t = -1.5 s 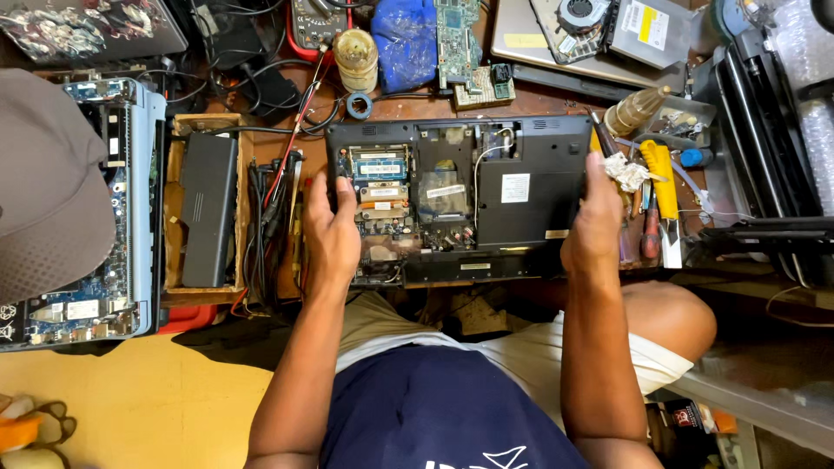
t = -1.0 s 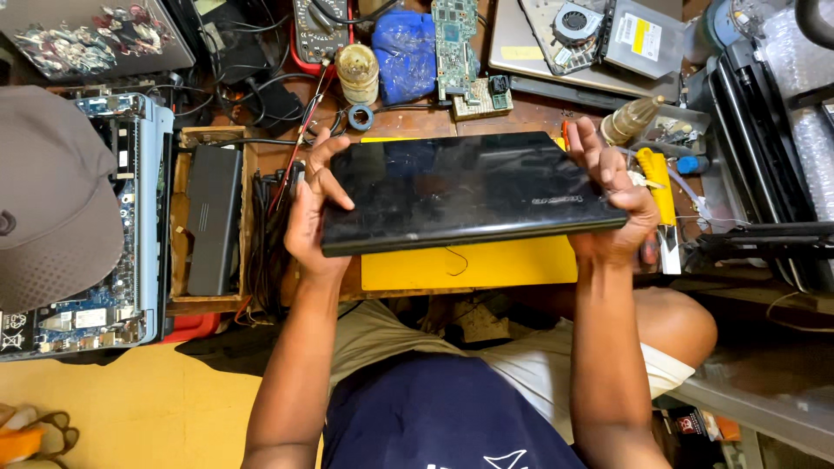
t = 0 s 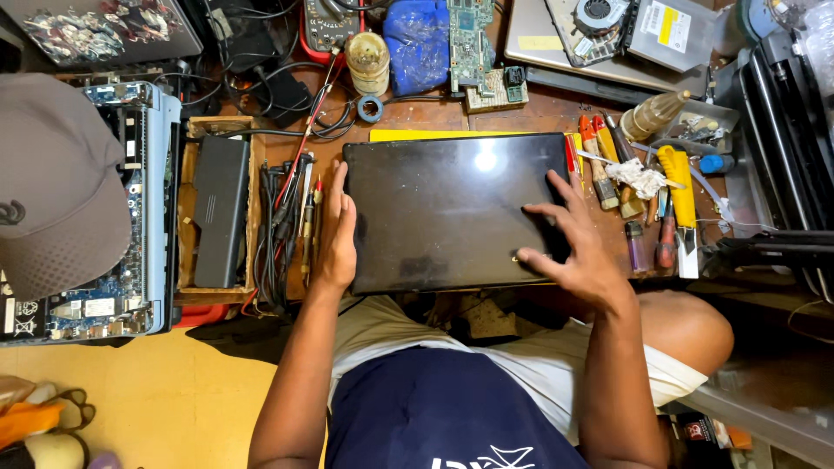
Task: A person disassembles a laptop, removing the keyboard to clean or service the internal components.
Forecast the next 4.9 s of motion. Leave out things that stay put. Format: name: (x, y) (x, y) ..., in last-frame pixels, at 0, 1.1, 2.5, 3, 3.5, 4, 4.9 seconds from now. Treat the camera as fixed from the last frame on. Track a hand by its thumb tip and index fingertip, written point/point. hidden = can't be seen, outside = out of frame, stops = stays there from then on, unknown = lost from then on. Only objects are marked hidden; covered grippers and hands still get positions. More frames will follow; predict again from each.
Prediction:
black and brown Lenovo laptop: (459, 211) (461, 202) (462, 202) (467, 198) (457, 211) (459, 214) (454, 175)
left hand: (347, 199)/(344, 163) (363, 194)/(339, 162) (340, 143)/(350, 134) (340, 134)/(349, 140) (329, 152)/(339, 156) (340, 149)/(348, 138) (332, 135)/(340, 148)
right hand: (521, 261)/(526, 214) (516, 243)/(526, 237) (566, 128)/(561, 119) (564, 135)/(563, 126) (558, 150)/(551, 148) (565, 147)/(555, 124) (566, 143)/(548, 132)

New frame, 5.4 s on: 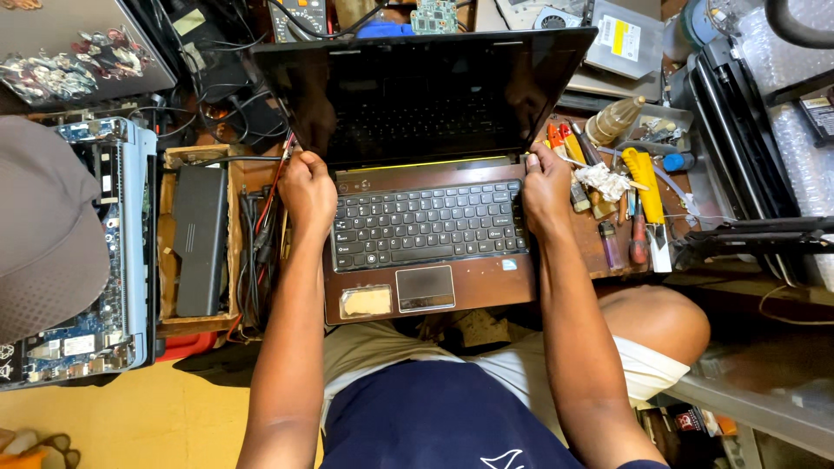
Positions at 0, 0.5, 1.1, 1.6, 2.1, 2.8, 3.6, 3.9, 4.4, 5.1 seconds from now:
left hand: (305, 152)/(312, 157) (304, 161)/(317, 173) (307, 156)/(321, 170) (307, 157)/(320, 173) (324, 187)/(321, 162) (366, 218)/(347, 184) (359, 235)/(337, 201) (356, 236)/(340, 205) (373, 239)/(343, 207) (483, 251)/(457, 204)
right hand: (533, 153)/(516, 143) (524, 161)/(518, 157) (519, 161)/(521, 161) (521, 159)/(522, 156) (514, 166)/(522, 152) (477, 205)/(481, 175) (516, 245)/(534, 205) (530, 240)/(547, 209) (486, 257)/(503, 217) (624, 208)/(616, 201)

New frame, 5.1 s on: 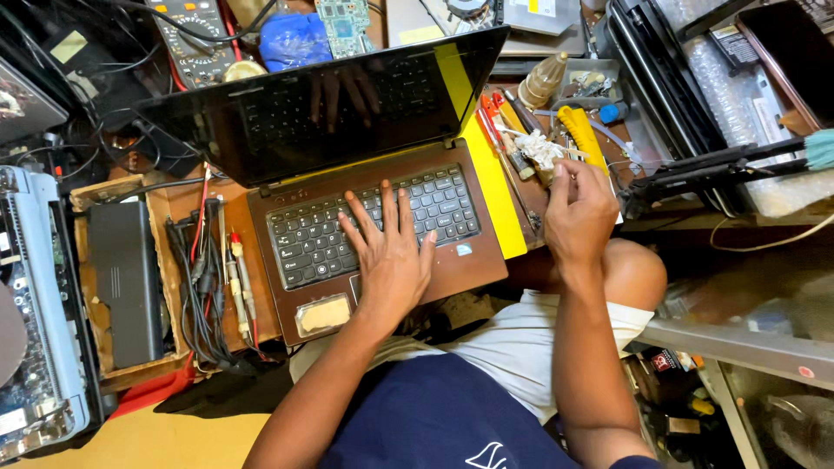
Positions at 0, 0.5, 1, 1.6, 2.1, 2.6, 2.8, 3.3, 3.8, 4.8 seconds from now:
thin metal pry tool: hidden hidden (603, 119) (478, 225) (481, 248) (504, 246) (479, 190) (440, 175) (422, 161) (416, 121)
left hand: (432, 236)/(397, 193) (441, 235)/(412, 191) (433, 244)/(410, 203) (417, 272)/(375, 218) (418, 272)/(361, 216) (417, 265)/(368, 217) (420, 243)/(377, 200) (416, 229)/(377, 196) (418, 230)/(378, 195) (424, 219)/(388, 182)
right hand: (562, 167)/(554, 162) (567, 156)/(562, 149) (566, 172)/(555, 167) (456, 236)/(454, 229) (443, 245)/(437, 250) (460, 241)/(453, 244) (444, 194)/(441, 190) (406, 181)/(404, 181) (403, 174)/(399, 176) (400, 160)/(398, 165)

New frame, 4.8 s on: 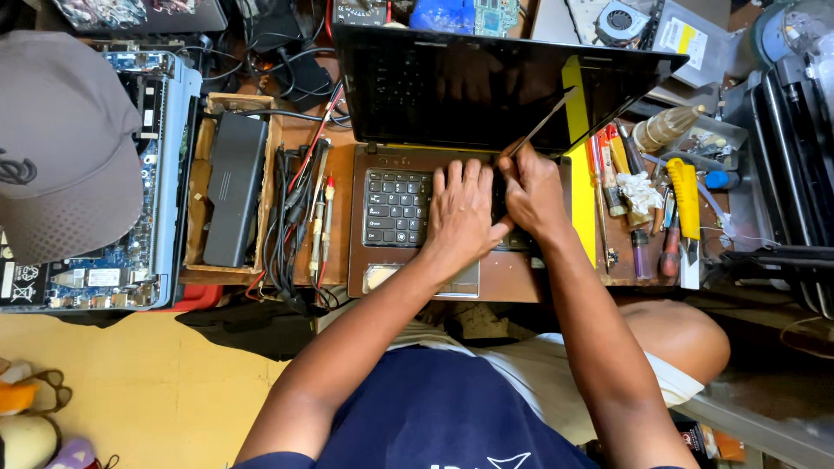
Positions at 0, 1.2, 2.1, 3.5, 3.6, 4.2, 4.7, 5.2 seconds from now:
laptop keyboard with metal back: (456, 210) (456, 210) (456, 210) (455, 214) (456, 213) (474, 205) (470, 274) (464, 276)
thin metal pry tool: (537, 128) (583, 153) (417, 159) (500, 152) (499, 152) (524, 160) (645, 194) (562, 223)
left hand: (508, 223)/(486, 177) (513, 194)/(492, 177) (508, 180)/(493, 163) (446, 164)/(434, 172) (449, 166)/(437, 181) (483, 199)/(442, 179) (442, 299)/(439, 293) (433, 309)/(435, 296)
right hand: (506, 160)/(504, 164) (546, 163)/(541, 164) (403, 176)/(400, 177) (519, 169)/(530, 185) (520, 167)/(531, 186) (544, 167)/(556, 179) (614, 219)/(585, 244) (561, 236)/(541, 247)

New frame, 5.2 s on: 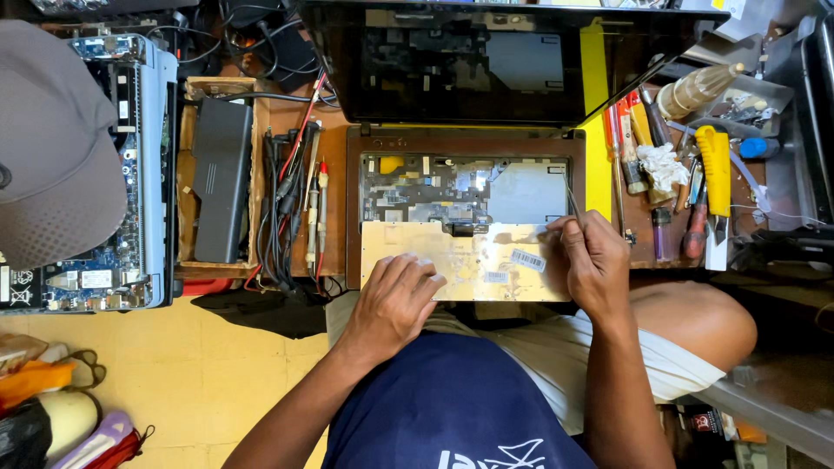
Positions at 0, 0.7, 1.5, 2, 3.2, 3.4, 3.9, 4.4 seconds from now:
laptop keyboard with metal back: (467, 262) (466, 281) (471, 266) (474, 242) (471, 164) stops
thin metal pry tool: (573, 203) (582, 209) (644, 223) (658, 223) (481, 214) (455, 214) (440, 211) (441, 212)
left hand: (436, 296)/(436, 283) (438, 318)/(436, 320) (430, 289)/(439, 289) (414, 248)/(355, 203) (383, 168)/(373, 170) stops
right hand: (571, 218)/(550, 229) (581, 230)/(557, 241) (599, 294)/(607, 274) (576, 252)/(619, 273) (494, 227)/(490, 220) (474, 231)/(475, 222) (464, 227)/(467, 222) (463, 230)/(467, 224)

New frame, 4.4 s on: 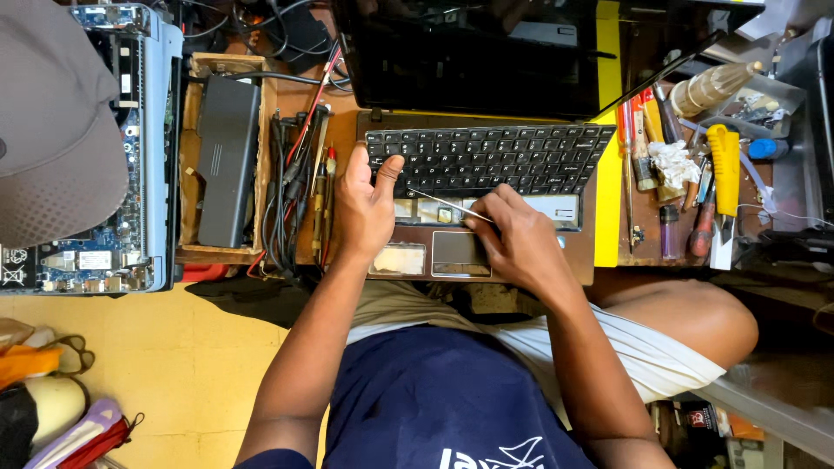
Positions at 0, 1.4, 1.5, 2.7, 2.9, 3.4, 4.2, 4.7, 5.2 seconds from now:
laptop keyboard with metal back: (485, 159) (501, 190) (504, 199) (513, 185) (513, 186) (477, 226) (533, 224) (526, 219) (524, 225)
thin metal pry tool: (450, 205) (649, 191) hidden hidden hidden (746, 217) stops
crumpled white tissue: (675, 162) (675, 162) (675, 162) (675, 162) (675, 162) (675, 162) (695, 154) (611, 191) (573, 205)
left hand: (393, 162)/(381, 161) (389, 202)/(399, 210) (405, 218)/(415, 223) (404, 218)/(412, 200) (378, 203)/(414, 184) (447, 174)/(524, 178) (516, 174)/(582, 181) (510, 197)/(567, 205) (510, 202)/(558, 218)
right hand: (472, 223)/(476, 218) (634, 197)/(620, 191) (631, 196)/(630, 181) (618, 212)/(634, 203) (616, 214)/(632, 203) (592, 193)/(596, 172) (690, 160)/(702, 144) (595, 216)/(608, 196) (577, 211)/(575, 210)

